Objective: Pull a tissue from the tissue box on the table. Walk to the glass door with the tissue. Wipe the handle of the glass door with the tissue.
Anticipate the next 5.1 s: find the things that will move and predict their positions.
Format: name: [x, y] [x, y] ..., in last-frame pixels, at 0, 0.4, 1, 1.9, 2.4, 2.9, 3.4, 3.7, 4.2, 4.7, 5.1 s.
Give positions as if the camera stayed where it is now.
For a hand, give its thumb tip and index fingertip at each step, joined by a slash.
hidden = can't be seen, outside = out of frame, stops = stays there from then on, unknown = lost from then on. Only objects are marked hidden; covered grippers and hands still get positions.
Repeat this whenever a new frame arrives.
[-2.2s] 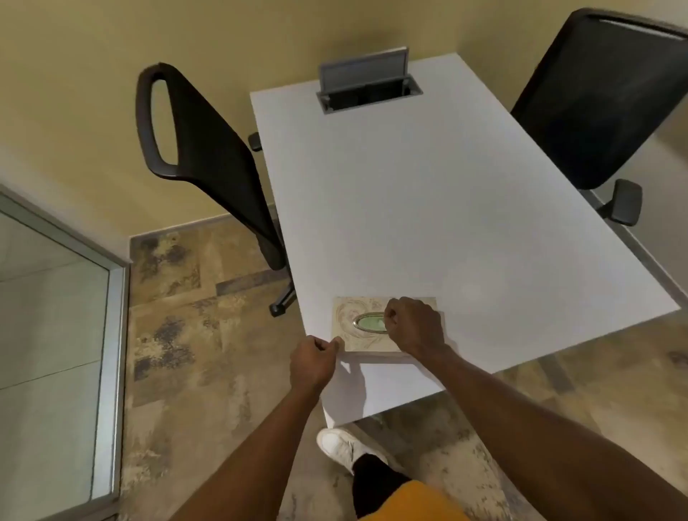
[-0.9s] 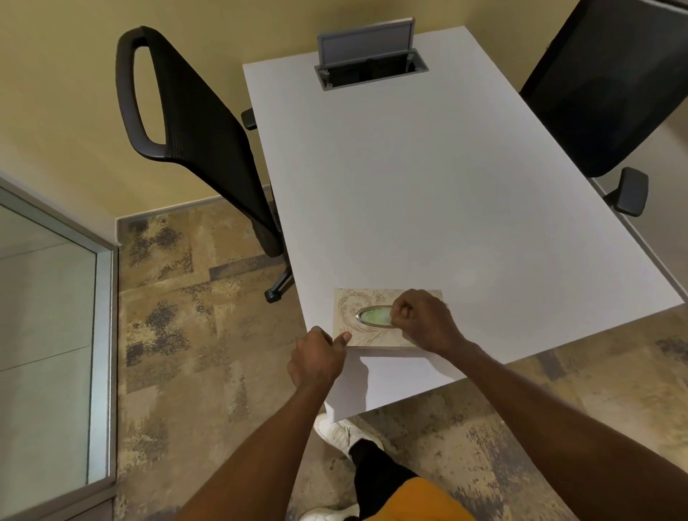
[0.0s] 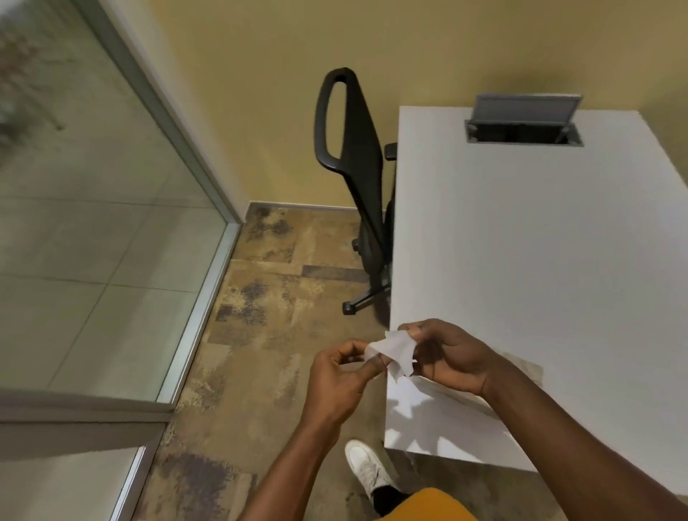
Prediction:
white paper tissue: [394, 350] [296, 368] [143, 490] outside outside outside outside outside outside outside outside
left hand: [384, 357]/[382, 356] [279, 353]/[284, 387] [136, 484]/[135, 506] outside outside outside unknown
right hand: [407, 336]/[397, 340] [299, 328]/[299, 321] [122, 461]/[141, 452] outside outside outside outside outside outside outside outside

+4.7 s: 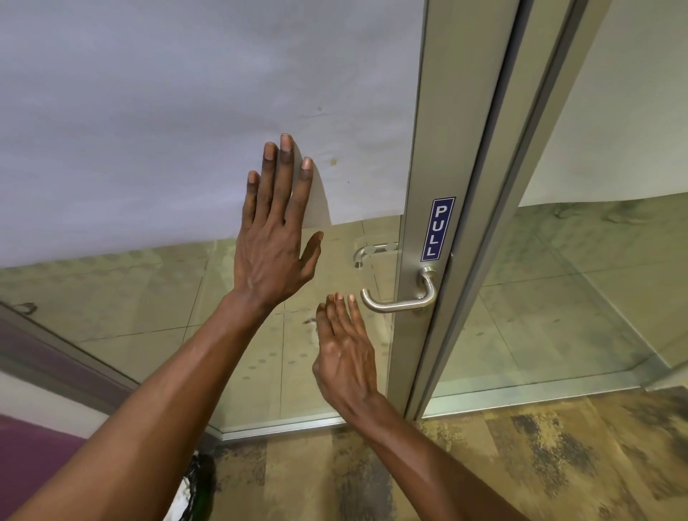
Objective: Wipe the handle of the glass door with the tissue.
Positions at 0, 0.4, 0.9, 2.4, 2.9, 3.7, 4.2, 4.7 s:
white paper tissue: [357, 338] [346, 380] [378, 351] [406, 399] [412, 393] [454, 286] [425, 296] [407, 301]
left hand: [316, 228]/[291, 160] [295, 296]/[286, 277] [368, 362]/[367, 359] [408, 394]/[402, 396] [408, 375]/[414, 378] [403, 273]/[383, 257] [342, 237]/[343, 179] [344, 239]/[345, 182]
right hand: [334, 341]/[327, 309] [349, 352]/[329, 349] [395, 344]/[382, 330] [414, 393]/[432, 349] [398, 409]/[406, 357] [454, 283]/[452, 278] [449, 314]/[428, 285] [431, 328]/[402, 300]

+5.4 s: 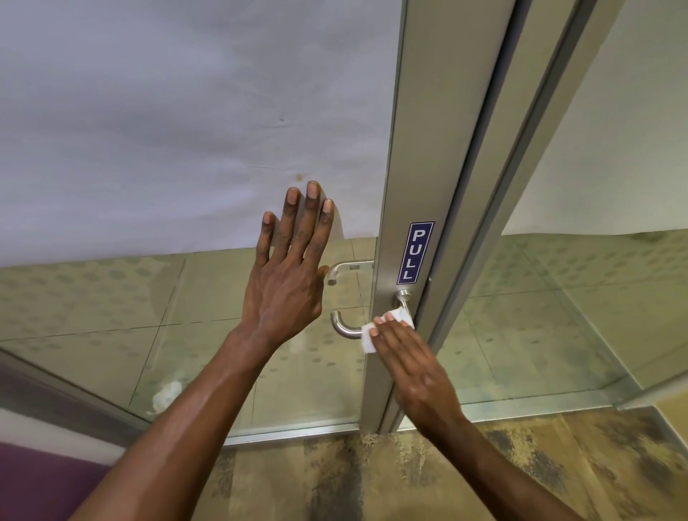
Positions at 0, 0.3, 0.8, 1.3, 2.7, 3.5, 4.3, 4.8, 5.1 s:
white paper tissue: [382, 327] [395, 323] [358, 345] [343, 331] [354, 329] [334, 310] [403, 321] [360, 338] [337, 339]
left hand: [318, 260]/[319, 200] [319, 262]/[319, 202] [319, 261]/[320, 201] [315, 263]/[317, 201] [319, 263]/[318, 200] [320, 265]/[320, 201] [318, 263]/[320, 201] [322, 268]/[318, 201] [316, 274]/[317, 203]
right hand: [405, 356]/[381, 327] [419, 348]/[410, 307] [358, 360]/[366, 330] [335, 351]/[342, 323] [381, 352]/[362, 328] [343, 344]/[334, 326] [412, 328]/[418, 315] [366, 345]/[366, 327] [337, 347]/[337, 331]

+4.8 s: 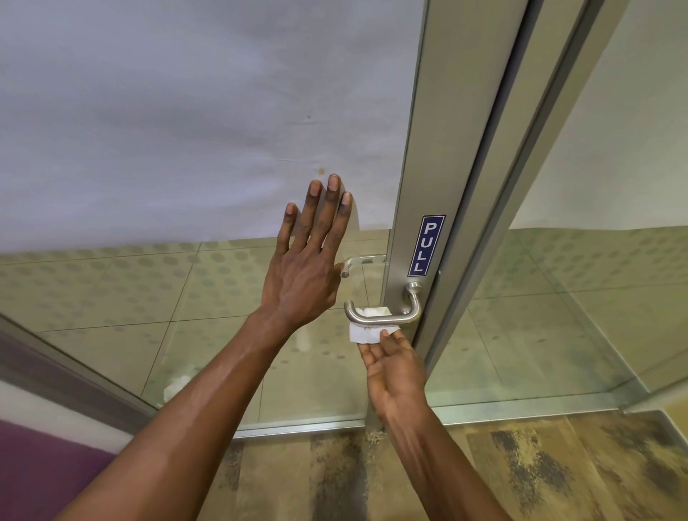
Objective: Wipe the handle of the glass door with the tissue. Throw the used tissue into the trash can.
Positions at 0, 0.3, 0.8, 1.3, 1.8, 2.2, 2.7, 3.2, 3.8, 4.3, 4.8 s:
white paper tissue: [372, 327] [349, 327] [316, 377] [253, 456] [196, 462] [175, 478] outside outside outside [84, 506] [99, 503]
left hand: [338, 258]/[338, 193] [332, 263]/[337, 195] [298, 333]/[294, 312] [229, 434]/[247, 441] [191, 468]/[184, 455] [168, 487]/[155, 484] outside outside outside outside outside
right hand: [378, 334]/[378, 317] [351, 334]/[350, 320] [330, 367]/[327, 348] [277, 443]/[247, 442] [226, 436]/[213, 416] [186, 469]/[180, 441] [120, 503]/[106, 502] outside outside [93, 495]/[91, 496] [116, 505]/[120, 505]

